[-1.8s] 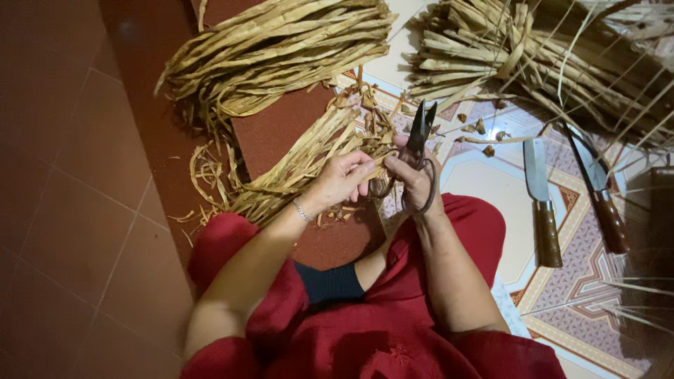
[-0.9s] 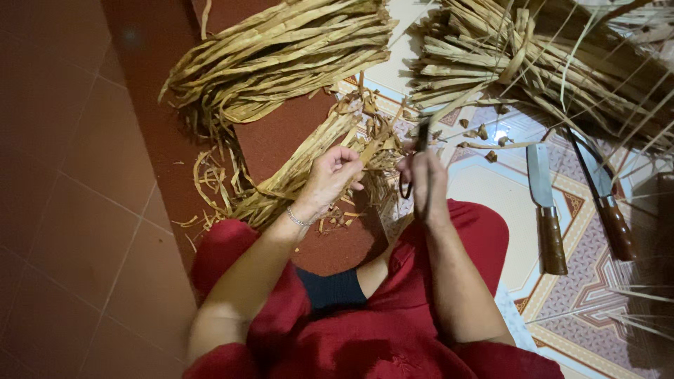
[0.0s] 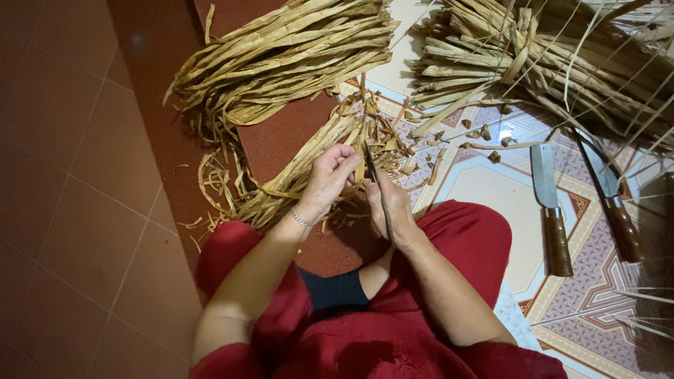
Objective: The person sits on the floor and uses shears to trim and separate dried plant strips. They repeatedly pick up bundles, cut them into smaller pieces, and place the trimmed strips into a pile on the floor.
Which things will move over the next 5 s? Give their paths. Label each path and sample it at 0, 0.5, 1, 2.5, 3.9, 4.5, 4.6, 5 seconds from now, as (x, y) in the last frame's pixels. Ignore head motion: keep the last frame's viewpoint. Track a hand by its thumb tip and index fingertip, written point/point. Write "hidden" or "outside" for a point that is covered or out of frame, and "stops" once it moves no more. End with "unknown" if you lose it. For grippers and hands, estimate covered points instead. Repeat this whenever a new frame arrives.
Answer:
black metal shears: (377, 183) (374, 184) (374, 181) (373, 182) (373, 182) (374, 182) (386, 178) (434, 159)
left hand: (358, 157)/(359, 158) (354, 156)/(355, 157) (351, 154)/(352, 157) (357, 165)/(356, 166) (357, 157)/(358, 161) (361, 164)/(361, 167) (362, 167)/(361, 171) (320, 126)/(323, 126)
right hand: (371, 184)/(370, 175) (369, 186)/(370, 177) (373, 184)/(363, 173) (376, 186)/(364, 167) (377, 188)/(363, 173) (383, 185)/(363, 184) (407, 168)/(378, 177) (455, 143)/(431, 142)

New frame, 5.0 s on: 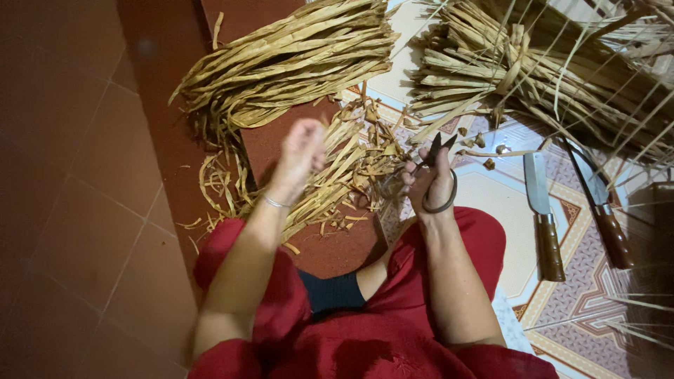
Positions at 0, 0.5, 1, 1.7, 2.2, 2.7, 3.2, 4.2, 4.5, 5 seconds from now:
black metal shears: (432, 165) (415, 165) (395, 167) (387, 176) (383, 175) (379, 181) (380, 179) (471, 164) (466, 163) (453, 159)
dried plant strip: hidden hidden (334, 136) (359, 158) (359, 162) (355, 167) (357, 171) (353, 178) hidden hidden
small bunch of dried plant strips: hidden hidden hidden hidden hidden hidden hidden hidden (359, 186) (312, 119)
left hand: (322, 131)/(325, 131) (336, 124)/(331, 120) (342, 123)/(339, 128) (361, 153)/(355, 156) (365, 152)/(362, 149) (363, 154)/(360, 157) (367, 156)/(365, 158) (355, 184)/(356, 174) (359, 201)/(366, 202) (325, 127)/(318, 124)
right hand: (452, 151)/(428, 149) (419, 148)/(398, 154) (387, 161)/(383, 164) (390, 171)/(371, 171) (382, 174)/(373, 174) (374, 180)/(375, 162) (377, 179)/(375, 174) (511, 153)/(469, 145) (502, 151)/(463, 147) (487, 145)/(446, 145)

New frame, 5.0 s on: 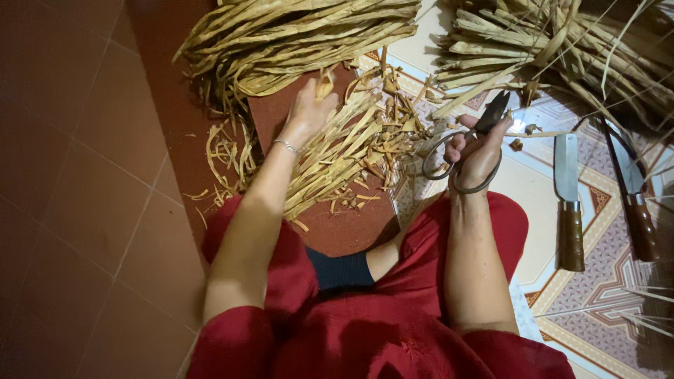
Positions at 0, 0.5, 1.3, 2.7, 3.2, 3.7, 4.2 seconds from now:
black metal shears: (475, 137) (415, 138) (394, 149) (405, 149) (416, 145) (394, 149) (393, 148)
small bunch of dried plant strips: (324, 87) (348, 95) (350, 106) (361, 114) (327, 103) (340, 92) (364, 113)
left hand: (338, 97)/(331, 93) (358, 102)/(349, 95) (364, 115)/(357, 124) (373, 124)/(367, 124) (329, 109)/(329, 102) (358, 102)/(346, 109) (382, 126)/(378, 118)
right hand: (515, 123)/(469, 122) (409, 135)/(411, 142) (393, 149)/(386, 150) (409, 146)/(392, 146) (426, 133)/(400, 140) (392, 144)/(390, 148) (392, 148)/(388, 144)

